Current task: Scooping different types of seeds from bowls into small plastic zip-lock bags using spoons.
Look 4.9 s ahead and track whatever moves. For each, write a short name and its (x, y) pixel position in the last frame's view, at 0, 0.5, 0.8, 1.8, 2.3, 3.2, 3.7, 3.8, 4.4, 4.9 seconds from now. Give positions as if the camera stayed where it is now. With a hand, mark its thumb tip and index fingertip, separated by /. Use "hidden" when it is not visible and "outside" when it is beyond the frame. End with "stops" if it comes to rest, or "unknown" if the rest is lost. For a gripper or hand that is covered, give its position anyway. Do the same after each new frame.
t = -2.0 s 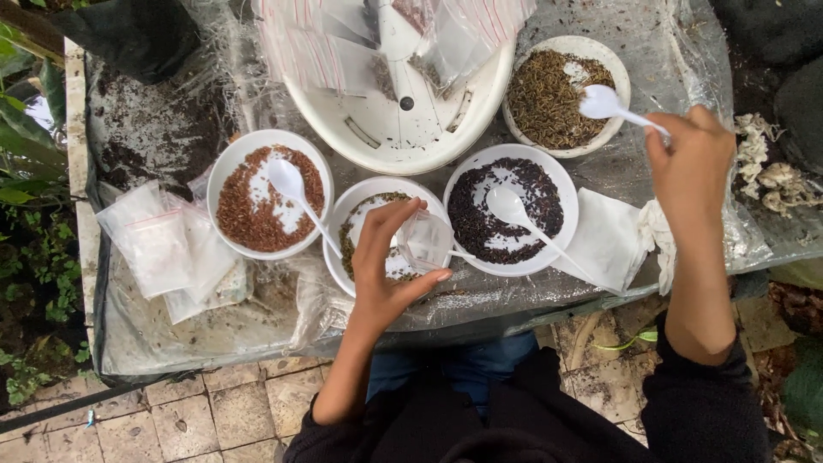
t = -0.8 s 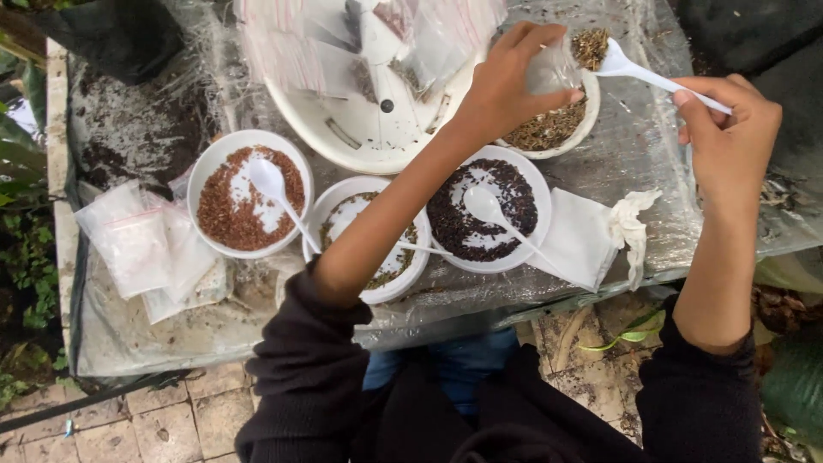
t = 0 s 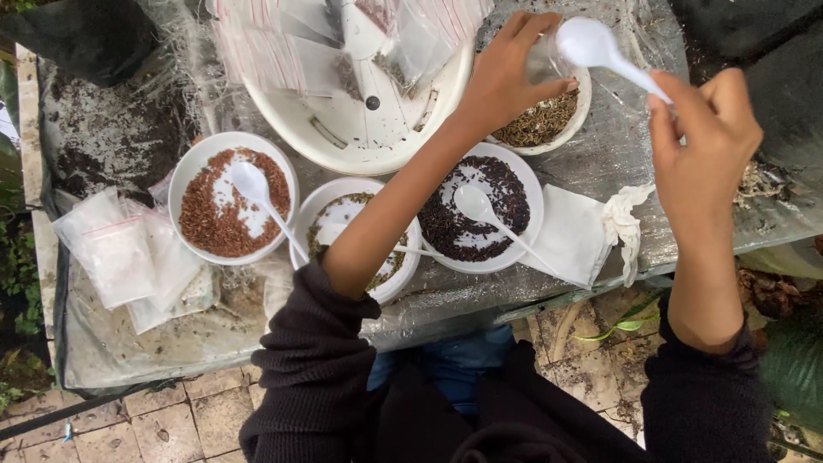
white plastic spoon: (620, 64) (568, 94) (579, 92) (581, 114) (549, 116) stops
small clear zip-lock bag: (547, 58) (526, 55) (525, 56) (537, 65) (484, 196) (454, 147) (418, 156) (414, 137) (397, 189) (409, 181)
left hand: (579, 81)/(560, 19) (557, 68)/(533, 9) (554, 70)/(533, 11) (520, 27)/outside (495, 92)/(509, 54) (440, 186)/(452, 171) (410, 192)/(394, 162) (405, 186)/(390, 152) (401, 208)/(394, 221) (399, 213)/(384, 233)
right hand: (654, 88)/(658, 70) (585, 107)/(583, 90) (604, 104)/(600, 87) (601, 128)/(594, 113) (508, 175)/(504, 144) (507, 148)/(497, 137) (423, 191)/(419, 173) (426, 178)/(418, 166) (405, 210)/(402, 231) (426, 203)/(413, 218)

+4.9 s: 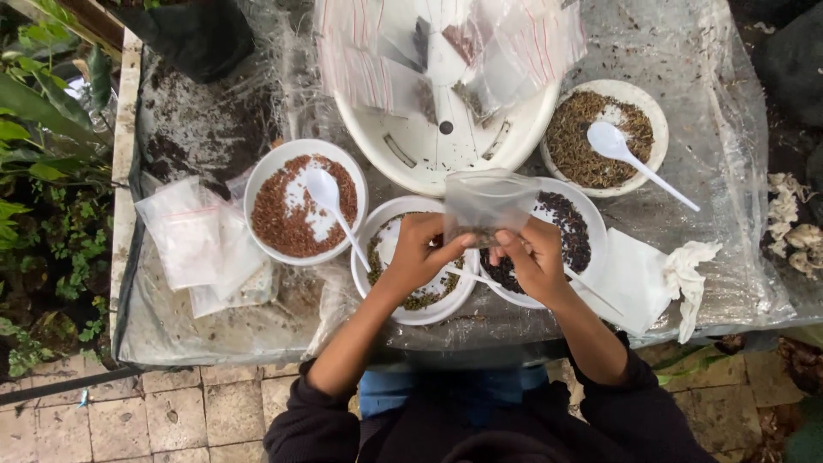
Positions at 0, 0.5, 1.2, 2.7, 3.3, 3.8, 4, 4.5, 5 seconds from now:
small clear zip-lock bag: (489, 206) (465, 215) (522, 172) (453, 213) (421, 77) (428, 79) (425, 79) (416, 90) (416, 90)
left hand: (478, 236)/(456, 253) (487, 251)/(462, 245) (458, 215)/(447, 210) (446, 205)/(443, 195) (408, 73)/(407, 94) (432, 55)/(419, 68) (408, 64)/(400, 73) (239, 159)/(237, 160) (231, 269)/(231, 263)
right hand: (502, 229)/(485, 242) (497, 235)/(477, 243) (524, 222)/(516, 211) (479, 233)/(492, 237) (478, 232)/(488, 232) (480, 231)/(490, 232) (480, 231)/(490, 232) (483, 226)/(492, 230) (491, 217)/(496, 228)

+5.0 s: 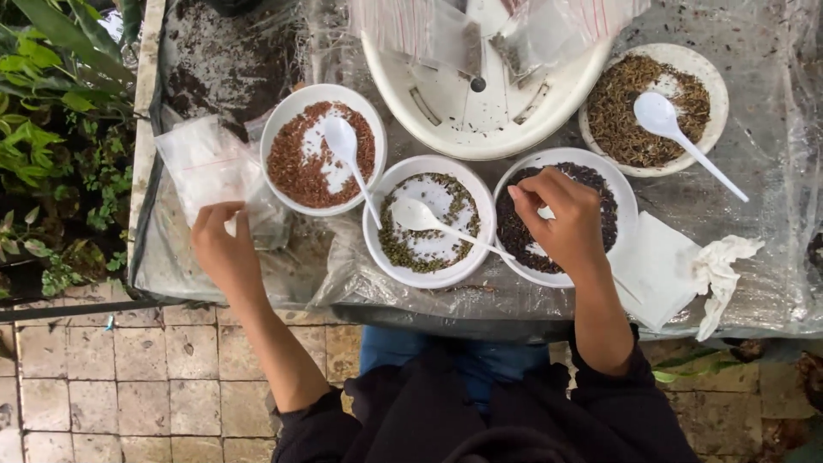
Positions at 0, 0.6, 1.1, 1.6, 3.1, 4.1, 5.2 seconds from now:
small clear zip-lock bag: (213, 188) (345, 194) (497, 148) (475, 165) (437, 145) (444, 127) (453, 193)
crumpled white tissue: (721, 273) (721, 273) (721, 273) (721, 273) (764, 262) (466, 188) (447, 186)
left hand: (242, 213)/(242, 207) (309, 174)/(311, 177) (451, 127)/(445, 100) (481, 161)/(502, 141) (415, 138)/(462, 113) (454, 163)/(473, 123) (448, 170)/(470, 117)
right hand: (513, 186)/(516, 198) (509, 192)/(506, 194) (540, 175)/(534, 181) (488, 208)/(499, 208) (760, 257)/(790, 270) (397, 261)/(440, 195) (470, 281)/(461, 214)

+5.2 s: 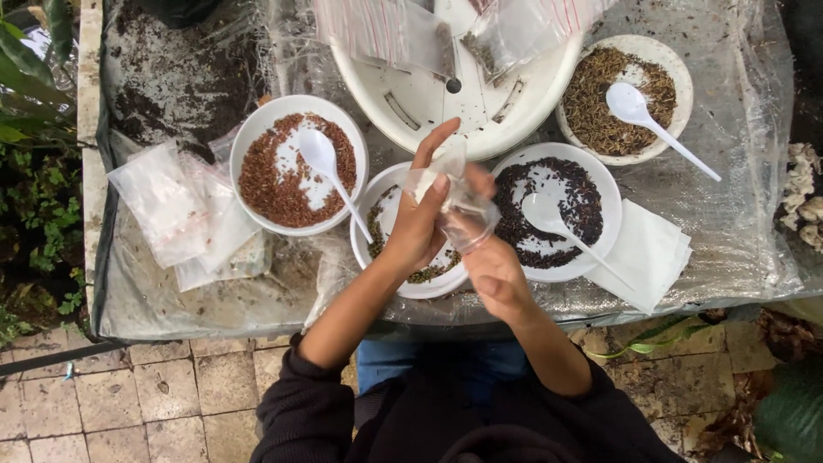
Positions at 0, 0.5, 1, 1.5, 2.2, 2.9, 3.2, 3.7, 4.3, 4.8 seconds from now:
small clear zip-lock bag: (450, 202) (451, 206) (449, 206) (440, 187) (399, 176) (410, 197) (425, 209) (438, 272) (351, 285) (237, 301)
crumpled white tissue: (444, 195) (437, 193) (435, 193) (439, 206) (427, 230) (758, 215) (700, 216) (693, 214) stops
left hand: (444, 179)/(458, 123) (431, 183)/(448, 124) (436, 175)/(432, 124) (431, 171)/(471, 169) (409, 165)/(429, 124) (381, 157)/(409, 128) (396, 175)/(421, 136) (385, 242)/(393, 189) (406, 300)/(332, 246) (278, 325)/(204, 269)
right hand: (472, 288)/(455, 221) (423, 286)/(430, 218) (413, 275)/(425, 231) (423, 268)/(432, 214) (446, 318)/(425, 245) (721, 238)/(750, 217) (687, 237)/(706, 229) (485, 280)/(480, 281) (371, 272)/(383, 286) (347, 223)/(357, 204)

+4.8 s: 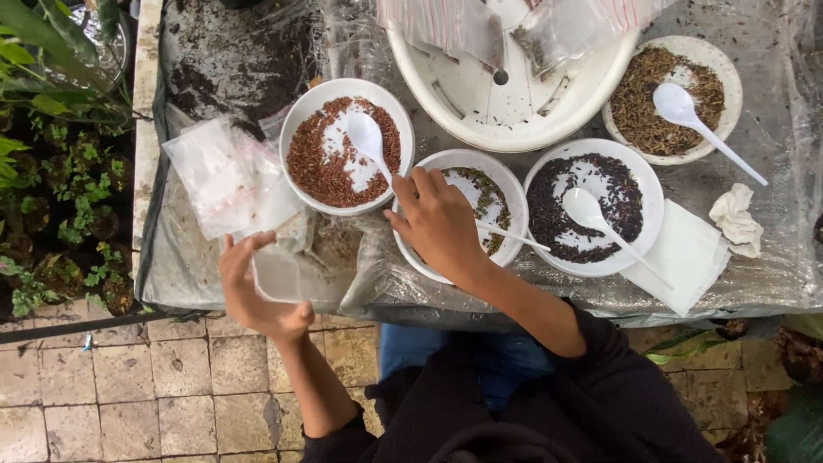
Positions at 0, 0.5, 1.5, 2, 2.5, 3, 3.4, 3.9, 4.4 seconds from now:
small clear zip-lock bag: (283, 274) (280, 268) (281, 247) (306, 173) (322, 158) (305, 160) (271, 174) (282, 168) (307, 166)
white plastic spoon: (381, 159) (396, 160) (359, 182) (379, 156) (389, 135) (383, 124) (362, 158) (366, 154) (350, 157)
left hand: (321, 300)/(253, 241) (317, 293)/(258, 235) (320, 268)/(258, 215) (348, 190)/(295, 138) (364, 168)/(311, 125) (346, 168)/(285, 124) (312, 192)/(244, 139) (319, 186)/(258, 129) (339, 177)/(289, 130)
right hand: (389, 206)/(400, 187) (427, 182)/(415, 167) (380, 196)/(369, 184) (417, 159)/(405, 154) (437, 141)/(418, 136) (436, 152)/(413, 132) (390, 178)/(370, 164) (404, 161)/(384, 154) (399, 184)/(376, 169)

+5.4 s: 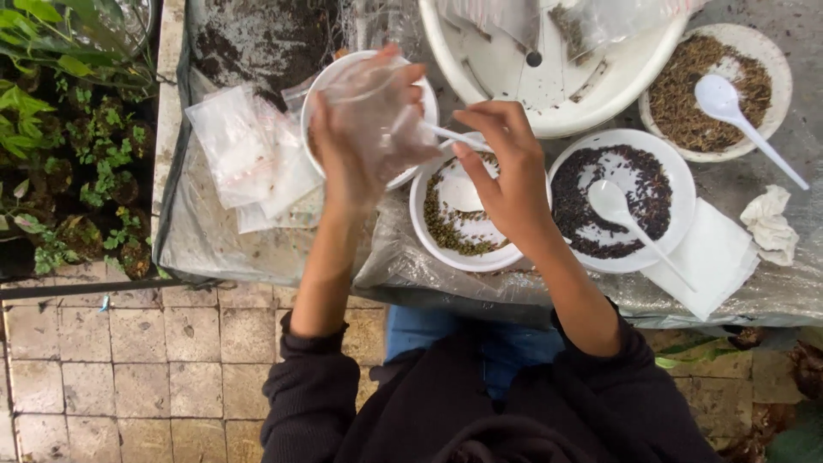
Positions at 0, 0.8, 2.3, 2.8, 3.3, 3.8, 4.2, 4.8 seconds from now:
small clear zip-lock bag: (370, 116) (424, 81) (432, 135) (253, 120) (271, 136) (278, 125) (288, 123) (321, 139)
white plastic spoon: (440, 131) hidden (361, 133) (404, 171) (396, 165) (397, 175) (396, 146) (366, 128)
left hand: (323, 96)/(397, 55) (450, 143)/(439, 100) (440, 101)/(446, 106) (179, 148)/(190, 54) (256, 152)/(249, 84) (296, 148)/(257, 89) (311, 149)/(265, 84) (351, 145)/(309, 81)
right hand: (458, 141)/(455, 113) (486, 127)/(475, 135) (441, 196)/(433, 196) (447, 163)/(456, 157) (436, 175)/(440, 159) (422, 181)/(419, 169) (434, 153)/(425, 138) (417, 138)/(404, 120)

